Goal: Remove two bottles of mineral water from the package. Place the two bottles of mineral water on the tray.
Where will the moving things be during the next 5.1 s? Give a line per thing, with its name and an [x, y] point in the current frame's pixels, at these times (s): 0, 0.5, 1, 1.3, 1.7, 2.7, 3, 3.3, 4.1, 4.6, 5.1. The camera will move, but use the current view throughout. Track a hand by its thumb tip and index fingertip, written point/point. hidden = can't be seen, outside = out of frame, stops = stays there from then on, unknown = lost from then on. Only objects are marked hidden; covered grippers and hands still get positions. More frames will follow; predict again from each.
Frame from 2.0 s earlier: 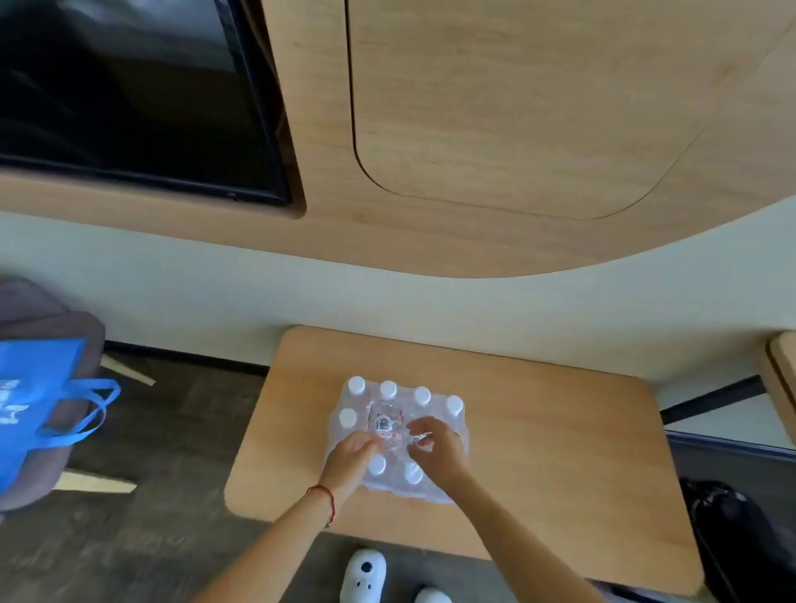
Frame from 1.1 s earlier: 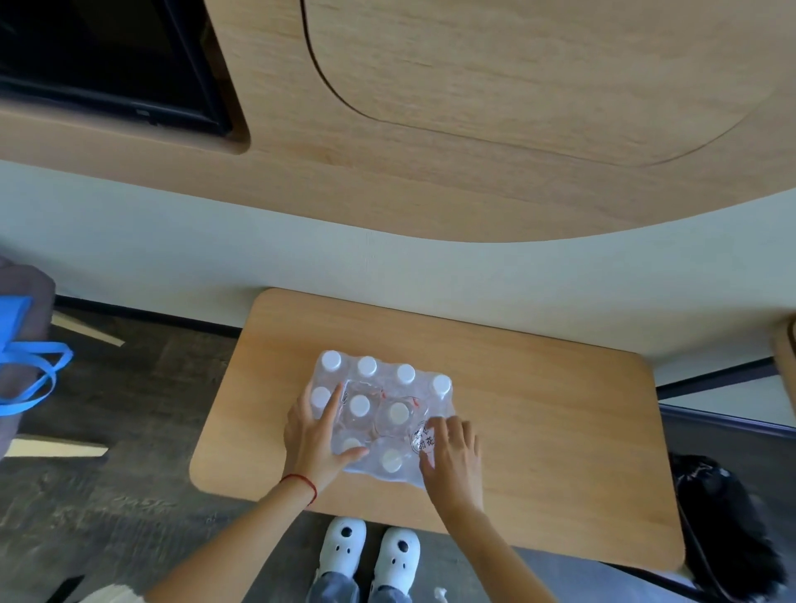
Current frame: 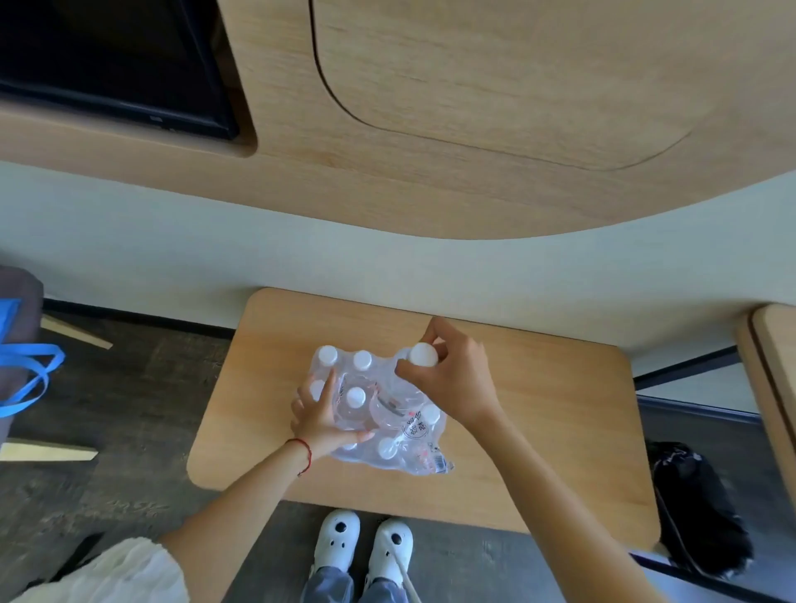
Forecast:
clear water bottle with white cap: [399, 395] [374, 370] [291, 402] [296, 404] [318, 389] outside outside outside outside outside outside
clear water bottle with white cap: [357, 407] [356, 406] [355, 406] [360, 401] [398, 383] outside hidden hidden hidden outside outside
left hand: [375, 435]/[336, 365] [397, 409]/[396, 365] [320, 420]/[314, 372] [328, 419]/[323, 373] [348, 413]/[349, 365] outside outside outside outside outside outside
right hand: [400, 368]/[430, 360] [374, 305]/[402, 314] [347, 411]/[352, 387] [353, 401]/[361, 380] [419, 353]/[423, 344] outside unknown

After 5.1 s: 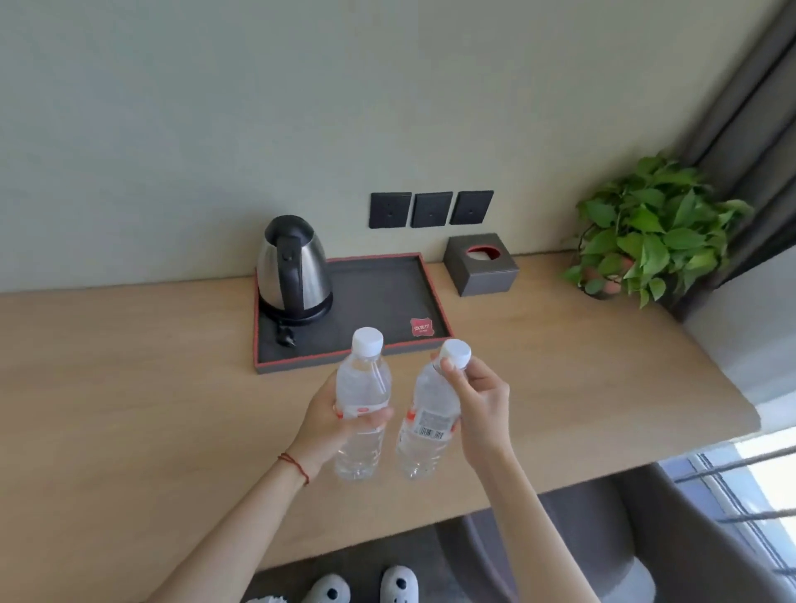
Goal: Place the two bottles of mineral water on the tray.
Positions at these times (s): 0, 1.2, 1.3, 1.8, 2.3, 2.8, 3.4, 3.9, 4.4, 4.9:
clear water bottle with white cap: [362, 407] [391, 378] [388, 377] [393, 367] [393, 369] [393, 368] [392, 366] [392, 366] [393, 364] [375, 298]
clear water bottle with white cap: [432, 412] [428, 373] [430, 355] [400, 251] [400, 240] [398, 242] [407, 241] [398, 239] stops
left hand: [390, 418]/[378, 384] [420, 345]/[404, 351] [413, 346]/[399, 355] [410, 347]/[397, 354] [409, 346]/[394, 356] [410, 345]/[396, 355] [410, 345]/[399, 354] [409, 344]/[398, 354] [421, 351]/[404, 352] [389, 254]/[373, 262]
right hand: [442, 362]/[434, 373] [422, 337]/[431, 325] [426, 316]/[440, 314] [401, 227]/[406, 225] [405, 216]/[405, 204] [396, 208]/[401, 199] [405, 208]/[414, 200] [413, 204]/[398, 197] stops

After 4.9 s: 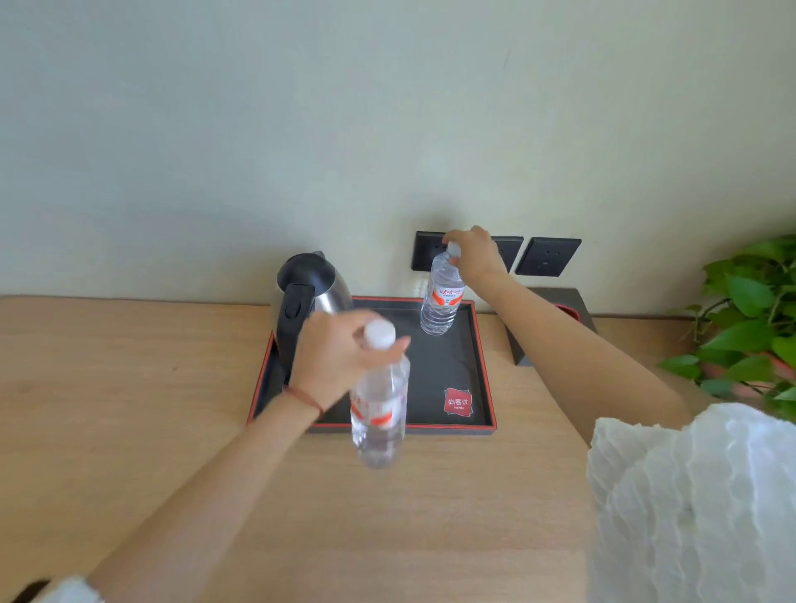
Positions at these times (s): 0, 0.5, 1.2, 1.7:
clear water bottle with white cap: [378, 400] [406, 290] stops
left hand: [408, 341]/[386, 346] [424, 243]/[396, 252] [429, 266]/[416, 242] [432, 259]/[416, 244]

